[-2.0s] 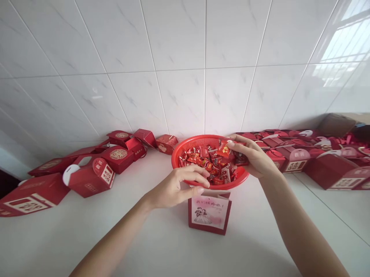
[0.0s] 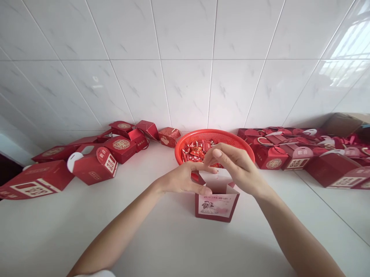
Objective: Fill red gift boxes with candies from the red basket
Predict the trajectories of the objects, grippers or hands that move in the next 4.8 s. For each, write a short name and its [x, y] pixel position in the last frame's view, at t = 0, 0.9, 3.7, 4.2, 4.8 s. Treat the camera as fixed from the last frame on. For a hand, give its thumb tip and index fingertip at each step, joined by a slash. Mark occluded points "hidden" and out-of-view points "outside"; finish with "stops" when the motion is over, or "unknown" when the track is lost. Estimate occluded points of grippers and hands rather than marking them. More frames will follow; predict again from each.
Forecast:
red gift bag with pink wedding couple picture: [216, 202] [208, 179] hidden hidden outside
red floral gift bag with gold characters: [148, 129] [148, 129] [148, 129] [144, 124] [214, 159]
left hand: [212, 196]/[217, 175] [194, 155]/[195, 136] [151, 134]/[157, 124] [152, 129]/[155, 124] [180, 140]/[188, 141]
right hand: [214, 150]/[210, 166] [220, 156]/[212, 153] unknown

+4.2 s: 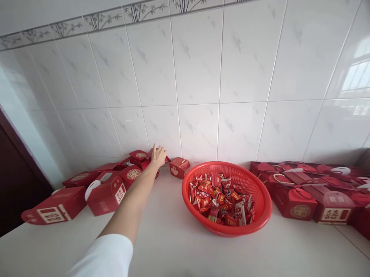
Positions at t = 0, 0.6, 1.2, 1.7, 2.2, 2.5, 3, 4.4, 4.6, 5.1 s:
red floral gift bag with gold characters: [159, 156] [222, 213] outside outside outside outside stops
handful of red wrapped candies: hidden hidden hidden hidden hidden hidden [230, 187] [237, 183] stops
left hand: [166, 160]/[169, 155] [187, 179]/[196, 179] [236, 248]/[231, 214] [238, 231]/[237, 243] [222, 197]/[223, 198] [216, 200]/[218, 198] [218, 214]/[225, 199] [234, 187]/[244, 180] [230, 183]/[239, 175] [231, 184]/[239, 177]

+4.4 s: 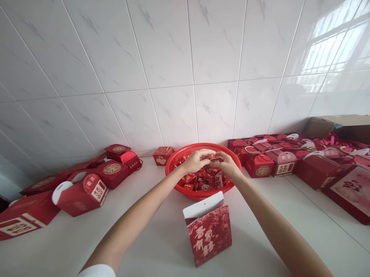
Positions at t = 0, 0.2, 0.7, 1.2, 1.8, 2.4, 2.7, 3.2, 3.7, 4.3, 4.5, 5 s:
red floral gift bag with gold characters: [209, 232] [209, 232] [209, 232] [209, 232] [209, 232] [209, 232] [209, 232] [209, 232] [209, 232] [203, 210] [203, 211] [208, 216]
handful of red wrapped candies: [212, 158] [213, 158] [212, 158] [217, 159] [216, 158] [213, 159] [210, 157] [205, 159] [214, 159] [213, 159] [212, 165] [214, 176]
left hand: [210, 162]/[218, 155] [207, 160]/[214, 152] [208, 161]/[215, 153] [199, 175]/[204, 174] [203, 157]/[206, 148] [206, 158]/[204, 145] [208, 162]/[206, 150] [212, 164]/[208, 153] [205, 176]/[205, 174] [194, 193]/[198, 194] [198, 190]/[199, 196] [202, 214]/[203, 188]
right hand: [210, 163]/[212, 156] [210, 162]/[214, 154] [211, 158]/[213, 156] [215, 156]/[218, 155] [215, 156]/[222, 157] [212, 159]/[217, 157] [211, 158]/[214, 155] [208, 155]/[207, 155] [212, 153]/[216, 153] [216, 152]/[219, 150] [214, 160]/[216, 156] [203, 182]/[200, 182]

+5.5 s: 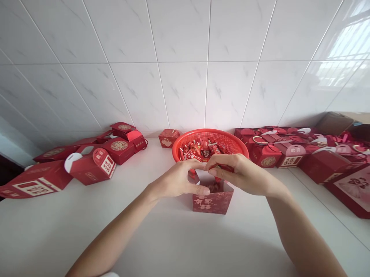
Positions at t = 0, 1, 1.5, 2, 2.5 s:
small red packet: hidden [247, 234] [244, 181] hidden hidden
left hand: [212, 194]/[214, 172] [212, 195]/[211, 170] [211, 201]/[213, 173] [211, 201]/[214, 173] [215, 207]/[228, 190]
right hand: [213, 169]/[210, 178] [244, 230]/[245, 232] [232, 178]/[240, 173] [212, 165]/[215, 167] [230, 211]/[220, 184]

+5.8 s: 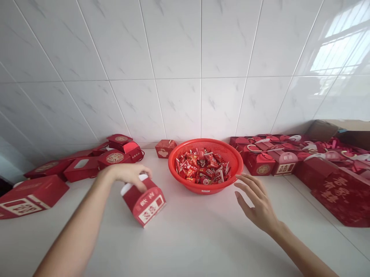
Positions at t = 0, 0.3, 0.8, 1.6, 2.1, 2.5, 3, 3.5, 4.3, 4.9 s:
red gift box with rounded flaps and white interior: [143, 201] [184, 233] [178, 234] [182, 216] [187, 218] stops
handful of red wrapped candies: hidden hidden hidden hidden hidden [212, 157] [210, 154] [211, 149] [219, 152] [220, 153]
left hand: [146, 191]/[149, 184] [184, 210]/[197, 206] [181, 208]/[189, 222] [162, 223]/[185, 184] [178, 199]/[189, 168] [198, 179]/[209, 172] [204, 178]/[207, 176] [209, 155]/[204, 155] [204, 160]/[203, 164] [197, 189]/[199, 181]
right hand: [237, 191]/[232, 186] [200, 241]/[191, 221] [180, 262]/[176, 251] [198, 215]/[193, 210] [212, 172]/[212, 178] [212, 155]/[212, 158] [212, 155]/[212, 159] [212, 150]/[215, 155] [221, 151]/[227, 155] [219, 150]/[223, 153]

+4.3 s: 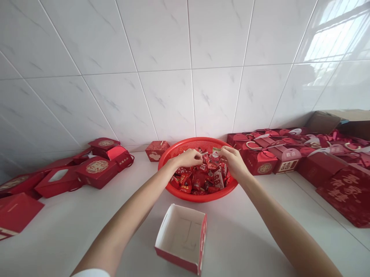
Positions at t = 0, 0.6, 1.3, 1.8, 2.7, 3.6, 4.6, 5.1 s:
handful of red wrapped candies: [216, 154] [217, 155] [212, 155] [212, 153] [217, 153] [210, 159] [209, 161] [208, 162]
left hand: [200, 163]/[199, 167] [194, 196]/[195, 187] [193, 165]/[195, 164] [201, 156]/[202, 157] [210, 166]/[208, 165] [213, 162]/[207, 164] [193, 169]/[198, 169] [197, 162]/[201, 158]
right hand: [218, 153]/[225, 157] [216, 151]/[220, 155] [213, 151]/[218, 155] [213, 150]/[219, 154] [214, 149]/[216, 151] [210, 153]/[215, 154] stops

